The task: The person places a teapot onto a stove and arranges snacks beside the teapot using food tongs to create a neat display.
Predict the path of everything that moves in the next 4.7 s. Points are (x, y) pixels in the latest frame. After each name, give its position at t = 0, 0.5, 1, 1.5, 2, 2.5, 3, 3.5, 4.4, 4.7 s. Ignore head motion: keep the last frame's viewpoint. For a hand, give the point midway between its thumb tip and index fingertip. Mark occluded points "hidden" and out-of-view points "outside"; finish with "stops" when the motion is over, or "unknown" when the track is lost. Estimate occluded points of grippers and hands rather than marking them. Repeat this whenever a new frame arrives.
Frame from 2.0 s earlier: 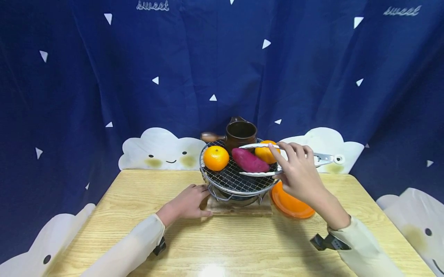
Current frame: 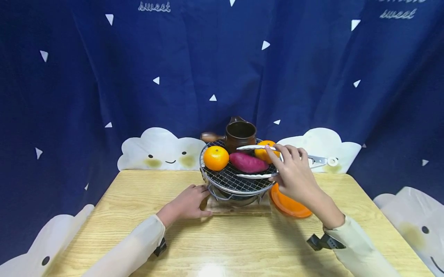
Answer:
white-tipped metal food tongs: (282, 162) (281, 161) (281, 159) (286, 154) (303, 148) (321, 147) (327, 157) (332, 167) (329, 181) (329, 184)
right hand: (271, 162) (270, 161) (272, 158) (281, 152) (297, 146) (315, 141) (323, 151) (328, 162) (325, 176) (324, 180)

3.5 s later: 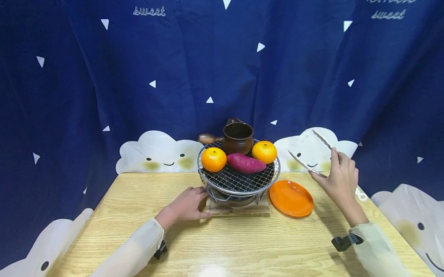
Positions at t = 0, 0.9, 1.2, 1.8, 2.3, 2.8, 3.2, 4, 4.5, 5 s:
white-tipped metal food tongs: (329, 166) (327, 180) (327, 183) (326, 186) (326, 187) stops
right hand: (324, 161) (322, 175) (322, 179) (321, 184) (321, 187) (321, 188) stops

